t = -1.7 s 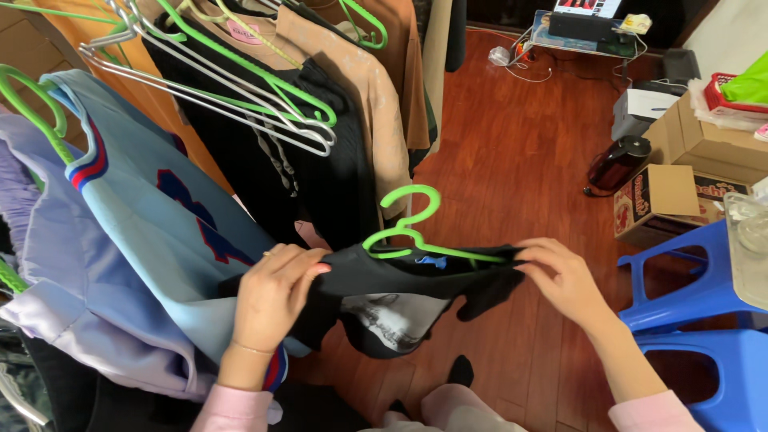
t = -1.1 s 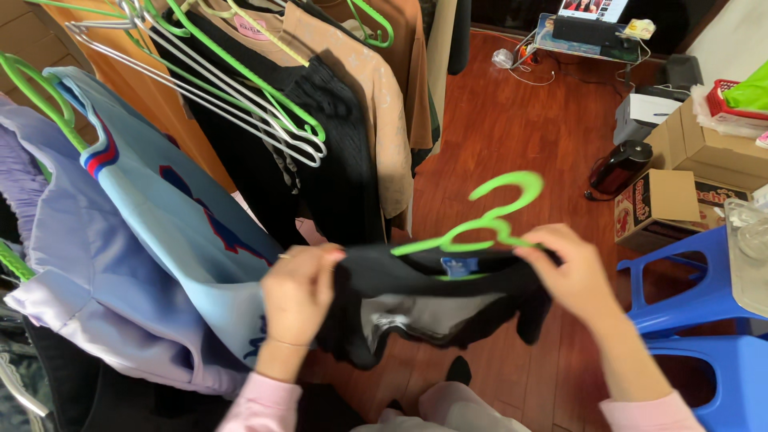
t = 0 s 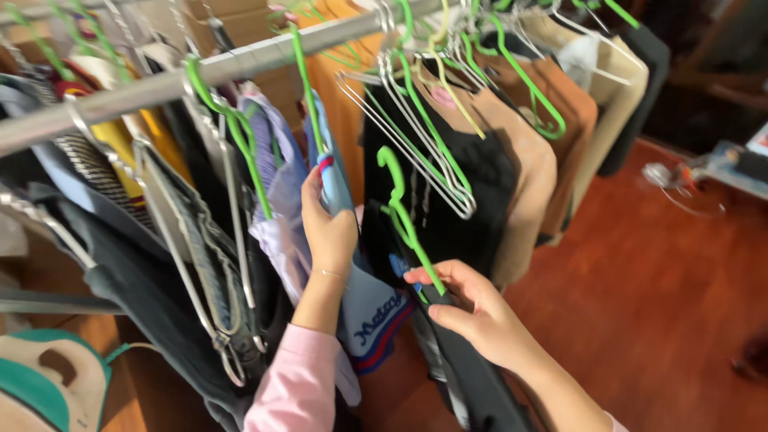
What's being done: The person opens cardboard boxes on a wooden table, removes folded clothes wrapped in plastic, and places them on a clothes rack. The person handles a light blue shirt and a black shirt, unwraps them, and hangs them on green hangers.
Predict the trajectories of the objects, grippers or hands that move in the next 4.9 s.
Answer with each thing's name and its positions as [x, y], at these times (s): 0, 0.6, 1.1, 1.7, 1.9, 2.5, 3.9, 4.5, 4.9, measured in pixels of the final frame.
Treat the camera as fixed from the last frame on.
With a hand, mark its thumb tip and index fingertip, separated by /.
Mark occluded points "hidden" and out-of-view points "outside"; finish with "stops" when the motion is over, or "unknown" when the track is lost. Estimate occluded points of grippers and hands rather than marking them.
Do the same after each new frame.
black T-shirt on a green hanger: [462, 354] [393, 238] [411, 239] [371, 218] [378, 232] hidden hidden hidden hidden
light blue jersey with red and blue trim: [354, 270] [347, 240] [366, 230] [362, 263] [359, 280] [392, 431] hidden hidden hidden
left hand: [344, 211]/[321, 168] [329, 232]/[296, 177] [340, 246]/[315, 197] [359, 387]/[352, 344] [346, 427]/[342, 396] outside unknown
right hand: [435, 311]/[414, 279] [363, 170]/[354, 151] [362, 162]/[353, 137] [405, 269]/[391, 247] [418, 278]/[418, 248] outside outside unknown

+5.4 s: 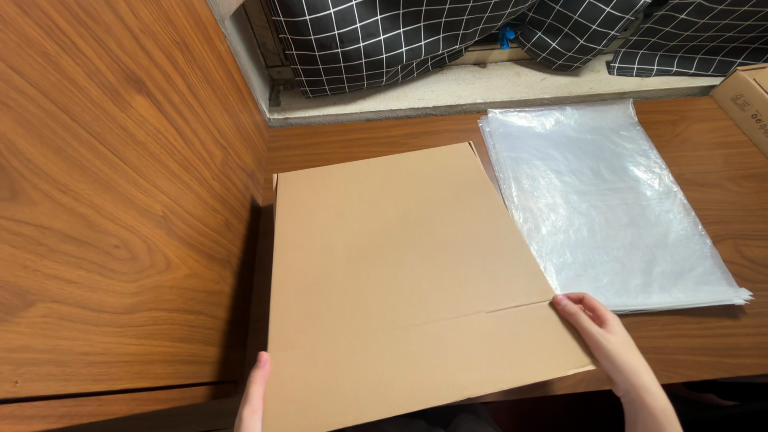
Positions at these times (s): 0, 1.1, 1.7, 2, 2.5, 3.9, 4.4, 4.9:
empty cardboard mailer box: [396, 276] [439, 229] [428, 226] [432, 234] [427, 232] [431, 396] outside outside
left hand: [268, 360]/[275, 354] [201, 302]/[235, 249] [220, 236]/[198, 178] [147, 210]/[177, 150] [229, 232]/[246, 219] outside outside outside
right hand: [557, 300]/[550, 311] [711, 217]/[642, 164] [685, 137]/[647, 105] [767, 106]/[678, 82] [659, 165]/[644, 158] outside/[600, 429] outside outside

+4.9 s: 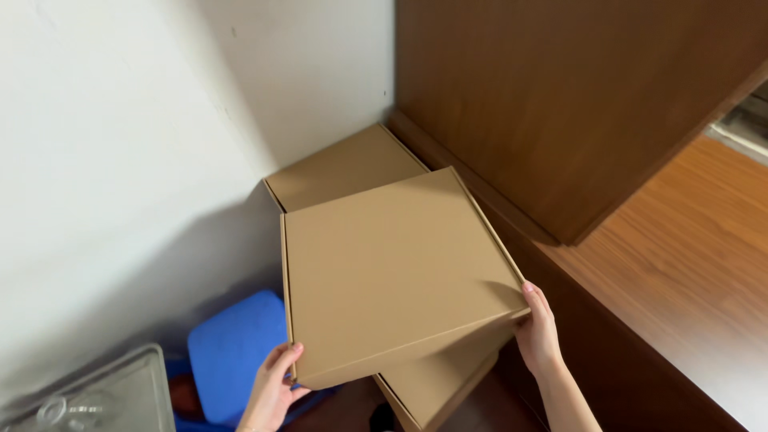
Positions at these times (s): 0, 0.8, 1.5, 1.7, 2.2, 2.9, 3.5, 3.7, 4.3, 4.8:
empty cardboard mailer box: [396, 276] [347, 168] [372, 191] stops
cardboard mailer box with a bagged garment: [438, 378] [438, 378] [438, 378] [438, 378] [438, 378] [438, 378] [438, 378] [438, 378] [438, 378] [415, 302]
left hand: [300, 348]/[299, 347] [312, 229]/[305, 237] [311, 276]/[313, 280] [332, 331]/[336, 342] [392, 412]/[393, 429] [338, 316]/[344, 321] [318, 290]/[328, 296] [316, 286]/[326, 288] [320, 300]/[323, 308] [375, 377]/[382, 390]
right hand: [526, 287]/[515, 282] [537, 336]/[526, 338] [529, 330]/[519, 336] [526, 336]/[519, 338] [529, 330]/[527, 330] [457, 247]/[456, 245] [445, 217]/[445, 224] [443, 217]/[445, 219] [438, 235]/[446, 232] [468, 280]/[479, 272]

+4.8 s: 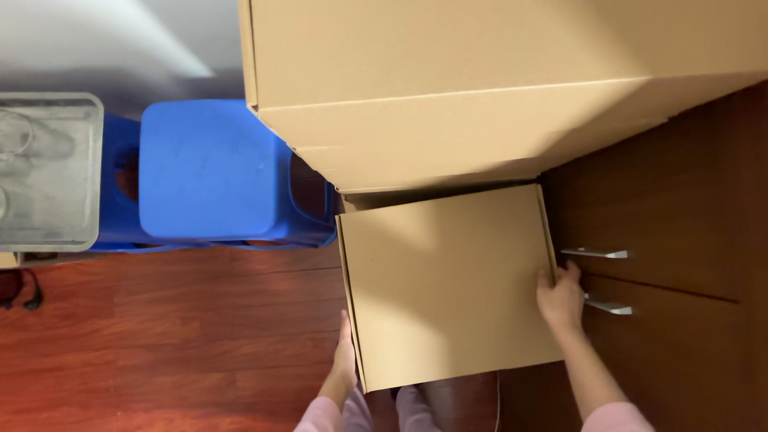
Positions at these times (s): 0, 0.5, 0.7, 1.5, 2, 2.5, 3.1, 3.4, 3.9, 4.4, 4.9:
cardboard mailer box with a bagged garment: [448, 288] [441, 309] [417, 333] outside outside outside outside outside outside outside outside
left hand: [343, 311]/[349, 315] [342, 352]/[345, 344] [312, 384]/[315, 375] outside outside outside outside outside outside outside unknown
right hand: [543, 266]/[566, 262] [527, 284]/[540, 278] [546, 314]/[538, 312] outside outside outside outside outside outside outside outside

